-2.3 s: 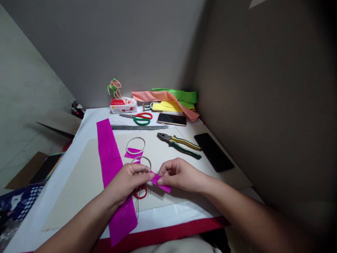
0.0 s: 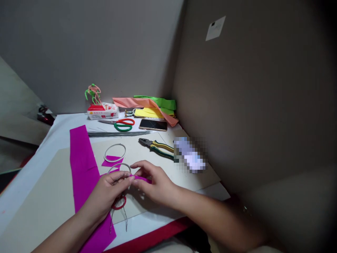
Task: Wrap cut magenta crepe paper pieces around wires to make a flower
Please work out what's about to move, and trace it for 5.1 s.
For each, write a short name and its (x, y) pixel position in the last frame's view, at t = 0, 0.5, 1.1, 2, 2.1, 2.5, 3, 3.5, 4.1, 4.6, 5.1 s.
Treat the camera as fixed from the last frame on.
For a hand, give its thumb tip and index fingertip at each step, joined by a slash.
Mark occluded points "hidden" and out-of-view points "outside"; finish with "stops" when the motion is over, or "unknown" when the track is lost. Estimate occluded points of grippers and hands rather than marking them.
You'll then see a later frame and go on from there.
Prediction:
wire stem with magenta crepe paper piece: (138, 179) (140, 181) (139, 184) (136, 185) (136, 185) (136, 187) (138, 185) stops
left hand: (135, 177)/(134, 178) (136, 179)/(136, 177) (135, 180)/(133, 177) (132, 179)/(127, 176) (131, 179)/(126, 176) (130, 181)/(126, 177) (135, 180)/(132, 177) (134, 180)/(131, 177) (133, 181)/(128, 178) (135, 182)/(131, 178) unknown
right hand: (133, 181)/(131, 168) (136, 184)/(133, 174) (139, 191)/(130, 176) (203, 166)/(199, 156) (202, 166)/(199, 157) (194, 169)/(201, 157) (192, 172)/(198, 160) (198, 151)/(193, 144) (198, 155)/(192, 148) (206, 161)/(201, 155) (205, 163)/(199, 158)

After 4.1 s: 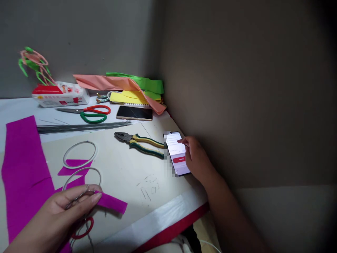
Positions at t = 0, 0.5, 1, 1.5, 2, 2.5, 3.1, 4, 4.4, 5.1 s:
wire stem with magenta crepe paper piece: (110, 202) (110, 202) (110, 201) (111, 201) (111, 198) (97, 196) (107, 186) (104, 182) (99, 186) (96, 189)
right hand: (188, 150)/(181, 142) (196, 157)/(191, 152) (195, 159)/(189, 153) (179, 168)/(189, 153) (180, 166)/(185, 154) (81, 213)/(84, 189) (103, 191)/(105, 191) (100, 184)/(109, 175) (94, 185)/(109, 178) (83, 204)/(103, 187)

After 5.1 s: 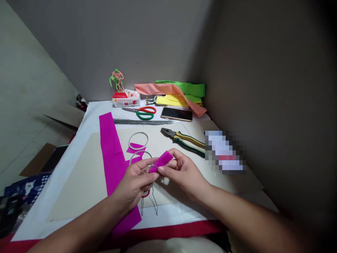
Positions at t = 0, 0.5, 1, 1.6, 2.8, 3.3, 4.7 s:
left hand: (161, 174)/(160, 159) (156, 171)/(157, 164) (162, 174)/(158, 174) (159, 171)/(158, 176) (161, 174)/(157, 178) (159, 176)/(156, 180) (157, 174)/(157, 177)
right hand: (159, 168)/(165, 163) (161, 170)/(169, 159) (163, 175)/(166, 167) (158, 171)/(163, 164) (158, 170)/(160, 171) (158, 173)/(162, 173) (157, 174)/(160, 173)

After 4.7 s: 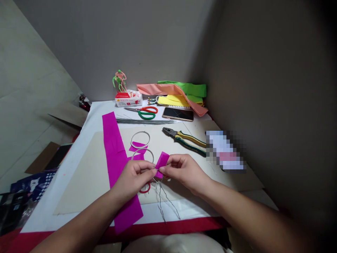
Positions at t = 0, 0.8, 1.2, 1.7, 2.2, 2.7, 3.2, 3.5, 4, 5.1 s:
left hand: (159, 171)/(159, 174) (162, 175)/(158, 166) (161, 174)/(158, 167) (161, 172)/(158, 167) (161, 174)/(159, 169) (160, 173)/(158, 170) (161, 175)/(159, 171) (160, 174)/(158, 170) stops
right hand: (159, 171)/(162, 170) (161, 168)/(164, 169) (160, 171)/(160, 167) (160, 169)/(160, 169) (161, 166)/(164, 167) (160, 167)/(165, 168) (160, 169)/(165, 167) (161, 169)/(165, 167) (159, 168)/(164, 166) (160, 180)/(155, 167)

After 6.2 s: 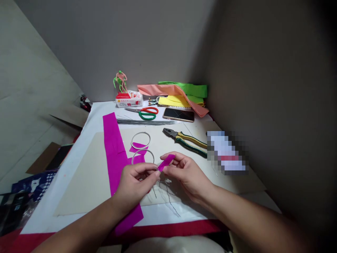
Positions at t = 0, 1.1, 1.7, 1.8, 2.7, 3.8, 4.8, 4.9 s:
wire stem with magenta crepe paper piece: (164, 165) (164, 165) (160, 163) (161, 164) (163, 164) (160, 171) (154, 178) (154, 179)
left hand: (161, 174)/(160, 170) (161, 169)/(162, 181) (157, 171)/(158, 181) (158, 173)/(159, 182) (160, 172)/(161, 184) (158, 172)/(159, 180) (156, 167)/(155, 175) (155, 166)/(155, 176)
right hand: (161, 169)/(163, 160) (161, 168)/(161, 167) (159, 170)/(160, 173) (159, 170)/(160, 172) (165, 162)/(165, 168) (161, 172)/(159, 170) (164, 178)/(152, 174) (164, 176)/(154, 174)

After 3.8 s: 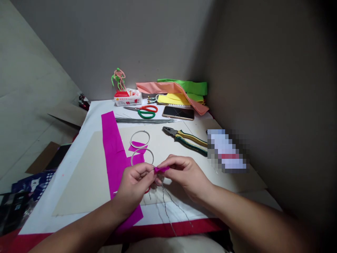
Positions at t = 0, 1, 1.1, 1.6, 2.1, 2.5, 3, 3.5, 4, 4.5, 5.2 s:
wire stem with magenta crepe paper piece: (160, 170) (154, 178) (154, 179) (159, 179) (160, 178) (160, 177) (160, 174) (160, 172) (159, 170) (159, 165) (159, 164)
left hand: (158, 172)/(159, 179) (155, 166)/(154, 175) (155, 165)/(155, 175) (156, 170)/(157, 181) (158, 171)/(160, 175) (157, 173)/(159, 175) (157, 170)/(156, 171) (153, 170)/(153, 177) (159, 176)/(161, 180) (156, 167)/(160, 173) (157, 170)/(160, 179)
right hand: (160, 171)/(159, 169) (164, 177)/(151, 174) (164, 176)/(153, 173) (160, 174)/(162, 174) (164, 173)/(163, 173) (164, 174)/(162, 173) (166, 173)/(165, 175) (166, 175)/(165, 176) (167, 175)/(164, 179) (164, 174)/(163, 172) (162, 176)/(164, 169)

